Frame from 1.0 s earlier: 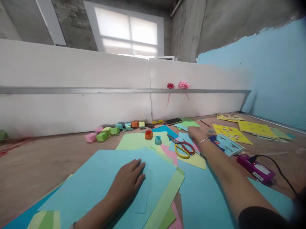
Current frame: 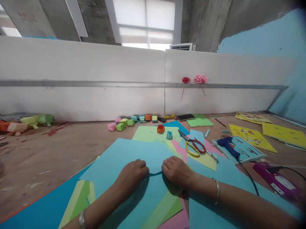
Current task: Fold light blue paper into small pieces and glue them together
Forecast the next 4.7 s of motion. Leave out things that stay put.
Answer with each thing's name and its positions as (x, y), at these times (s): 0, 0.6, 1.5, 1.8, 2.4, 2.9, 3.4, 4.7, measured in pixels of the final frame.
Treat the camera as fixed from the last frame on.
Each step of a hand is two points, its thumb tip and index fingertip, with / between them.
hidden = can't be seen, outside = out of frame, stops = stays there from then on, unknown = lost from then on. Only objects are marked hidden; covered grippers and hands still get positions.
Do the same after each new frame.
left hand: (144, 170)/(145, 175) (143, 170)/(144, 175) (146, 172)/(152, 168) (148, 172)/(153, 169) (148, 170)/(147, 177) (146, 171)/(145, 178) (144, 170)/(144, 176) (142, 168)/(141, 174)
right hand: (164, 166)/(166, 171) (168, 162)/(167, 166) (169, 169)/(161, 159) (168, 167)/(166, 168) (170, 166)/(171, 170) (171, 165)/(170, 169) (171, 165)/(169, 164) (172, 160)/(174, 163)

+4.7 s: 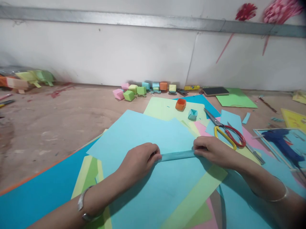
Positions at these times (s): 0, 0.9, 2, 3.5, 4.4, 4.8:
light blue paper strip: (176, 155) (177, 156) (175, 156) (190, 147) (188, 159) (181, 152)
left hand: (157, 154)/(155, 159) (157, 155)/(156, 160) (150, 161)/(153, 159) (174, 146)/(179, 153) (194, 167)/(182, 170) (174, 162)/(169, 165)
right hand: (196, 150)/(200, 156) (197, 150)/(197, 154) (201, 151)/(202, 154) (207, 133)/(201, 146) (195, 147)/(196, 149) (198, 141)/(203, 147)

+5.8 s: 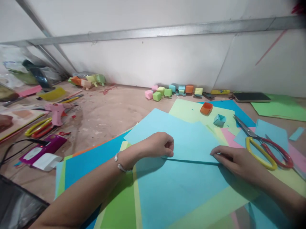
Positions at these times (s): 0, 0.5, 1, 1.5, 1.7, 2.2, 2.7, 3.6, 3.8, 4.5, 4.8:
light blue paper strip: (192, 156) (189, 157) (187, 157) (187, 157) (188, 158) (187, 163) (189, 161) (188, 158) (188, 157) (185, 158) (184, 157)
left hand: (172, 155)/(171, 154) (163, 156)/(165, 155) (163, 154)/(163, 153) (162, 150)/(162, 152) (163, 154)/(165, 155) (161, 155)/(162, 156) (168, 155)/(170, 162) (203, 196)/(185, 168) (202, 192)/(187, 159) (175, 170)/(160, 159) (172, 166)/(158, 152)

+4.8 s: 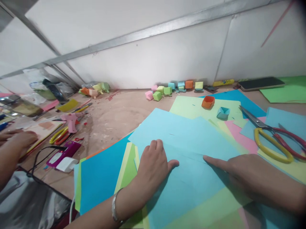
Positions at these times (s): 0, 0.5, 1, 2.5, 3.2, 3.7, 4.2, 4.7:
light blue paper strip: (187, 154) (188, 154) (190, 152) (189, 154) (191, 156) (199, 157) (194, 155) (197, 155)
left hand: (176, 163)/(161, 150) (175, 160)/(166, 146) (204, 183)/(195, 149) (186, 163)/(183, 157) (188, 166)/(182, 159) (178, 152)/(182, 153) (166, 144)/(176, 146) (174, 141)/(172, 141)
right hand: (239, 173)/(203, 159) (238, 173)/(203, 159) (235, 170)/(204, 158) (202, 168)/(191, 154) (251, 175)/(239, 174) (223, 155)/(215, 157) (222, 154)/(214, 155) (222, 153)/(215, 154)

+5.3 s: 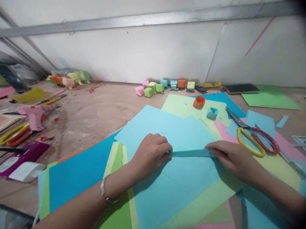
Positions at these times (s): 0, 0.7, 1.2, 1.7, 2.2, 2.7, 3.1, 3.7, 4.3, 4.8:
light blue paper strip: (189, 153) (185, 151) (187, 149) (181, 144) (183, 150) (184, 149) (184, 151) (184, 157) (182, 159) (180, 160)
left hand: (170, 154)/(169, 154) (172, 150)/(171, 153) (171, 148)/(171, 154) (169, 146)/(171, 148) (171, 147)/(172, 152) (174, 151)/(173, 153) (172, 149)/(171, 153) (169, 152)/(167, 156) (180, 160)/(177, 165) (189, 168)/(188, 166)
right hand: (214, 148)/(206, 150) (208, 154)/(198, 147) (210, 159)/(199, 156) (204, 155)/(198, 152) (204, 151)/(199, 149) (203, 152)/(203, 155) (202, 156)/(203, 162) (205, 159)/(205, 167) (206, 161)/(208, 170) (205, 165)/(211, 171)

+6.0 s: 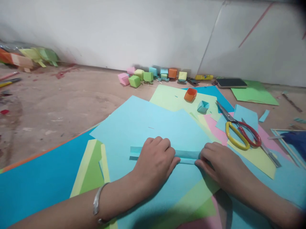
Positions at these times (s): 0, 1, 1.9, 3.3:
left hand: (177, 156)/(168, 161) (175, 161)/(162, 158) (177, 161)/(162, 158) (149, 156)/(146, 165)
right hand: (198, 159)/(205, 166) (200, 157)/(205, 163) (195, 178)/(184, 164) (184, 179)/(171, 162)

